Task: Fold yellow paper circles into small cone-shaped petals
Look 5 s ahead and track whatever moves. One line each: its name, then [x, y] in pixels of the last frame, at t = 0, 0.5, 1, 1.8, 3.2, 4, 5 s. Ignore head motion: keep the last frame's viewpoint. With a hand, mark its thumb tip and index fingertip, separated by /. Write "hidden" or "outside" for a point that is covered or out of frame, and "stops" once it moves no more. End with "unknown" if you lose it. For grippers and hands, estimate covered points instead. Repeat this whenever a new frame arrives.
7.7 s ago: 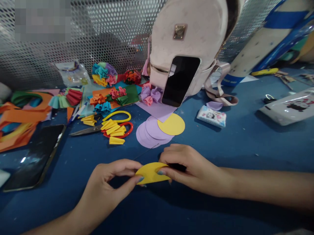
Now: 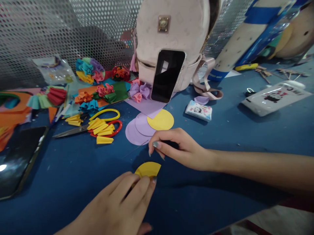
yellow paper circle: [148, 170] [152, 165] [150, 169] [141, 177] [136, 165] [133, 160] [134, 158]
left hand: [152, 212]/[154, 184] [158, 207]/[164, 173] [153, 204]/[160, 178] [146, 187]/[140, 168] [113, 170]/[122, 172] [125, 196]/[135, 178] [127, 194]/[134, 173]
right hand: [154, 144]/[151, 155] [155, 146]/[151, 157] [154, 152]/[149, 161] [146, 175]/[139, 158] [152, 169]/[155, 172] [141, 161]/[145, 164] [142, 158]/[145, 160]

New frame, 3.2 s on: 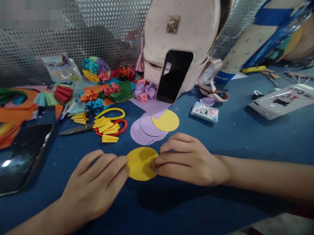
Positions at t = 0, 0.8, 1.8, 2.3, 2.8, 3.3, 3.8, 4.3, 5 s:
yellow paper circle: [142, 164] [138, 159] [139, 158] [139, 158] [139, 158] [139, 159] [142, 158] [144, 154] [141, 161]
left hand: [119, 168]/[128, 171] [130, 195]/[140, 177] [132, 193]/[139, 172] [133, 195]/[140, 172] [131, 196]/[138, 176] [130, 208]/[137, 184] [149, 210]/[148, 176] [159, 202]/[157, 167] [131, 170]/[134, 170]
right hand: [158, 169]/[161, 172] [147, 160]/[151, 163] [148, 157]/[150, 160] [147, 157]/[150, 160] [149, 156]/[148, 158] [151, 154]/[147, 156] [159, 144]/[157, 143] [159, 146]/[155, 145] [149, 170]/[150, 161]

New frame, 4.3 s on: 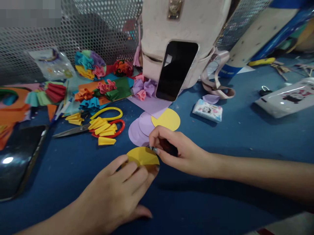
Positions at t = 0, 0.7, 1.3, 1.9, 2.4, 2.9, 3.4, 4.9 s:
yellow paper circle: [143, 159] [140, 165] [138, 164] [132, 183] [132, 181] [137, 187] [142, 176] [140, 176]
left hand: [158, 209]/[156, 171] [129, 175]/[133, 174] [133, 179]/[135, 178] [129, 169]/[135, 149] [118, 169]/[138, 157] [123, 180]/[143, 175] [137, 194]/[146, 181] [133, 219]/[140, 189]
right hand: [158, 150]/[154, 150] [148, 174]/[149, 164] [150, 165]/[146, 162] [149, 181]/[152, 183] [151, 187]/[150, 177] [151, 184]/[154, 174] [155, 183]/[159, 175] [153, 194]/[161, 186]

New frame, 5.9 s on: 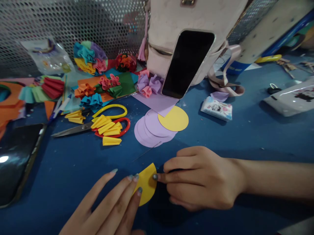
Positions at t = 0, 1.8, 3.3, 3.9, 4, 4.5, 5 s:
yellow paper circle: [146, 184] [138, 188] [156, 191] [158, 173] [157, 173] [151, 172] [151, 175]
left hand: [144, 222]/[140, 195] [133, 213]/[127, 195] [137, 179]/[142, 156] [131, 173]/[137, 146] [128, 170]/[135, 148] [131, 168]/[132, 163] [127, 173]/[134, 168]
right hand: [168, 201]/[172, 191] [171, 201]/[171, 190] [146, 181]/[148, 168] [154, 166]/[144, 153] [152, 165]/[142, 153] [153, 155]/[139, 155] [153, 160]/[137, 153]

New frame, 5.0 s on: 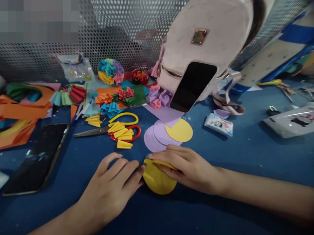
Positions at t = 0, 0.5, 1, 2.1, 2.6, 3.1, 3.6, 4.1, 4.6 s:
yellow paper circle: [160, 178] [167, 179] [167, 185] [163, 195] [162, 194] [161, 195] [160, 189] [163, 190] [163, 193]
left hand: [140, 173]/[144, 171] [140, 178]/[148, 175] [140, 179]/[147, 175] [147, 202]/[149, 197] [147, 205]/[149, 198] [150, 207]/[153, 194] [150, 207]/[155, 195] [154, 212]/[161, 195] [153, 212]/[155, 198]
right hand: [162, 165]/[150, 157] [165, 165]/[153, 153] [168, 174]/[157, 154] [174, 206]/[154, 184] [172, 203]/[155, 184] [169, 205]/[156, 187] [177, 226]/[172, 197] outside/[176, 201] [173, 231]/[163, 189]

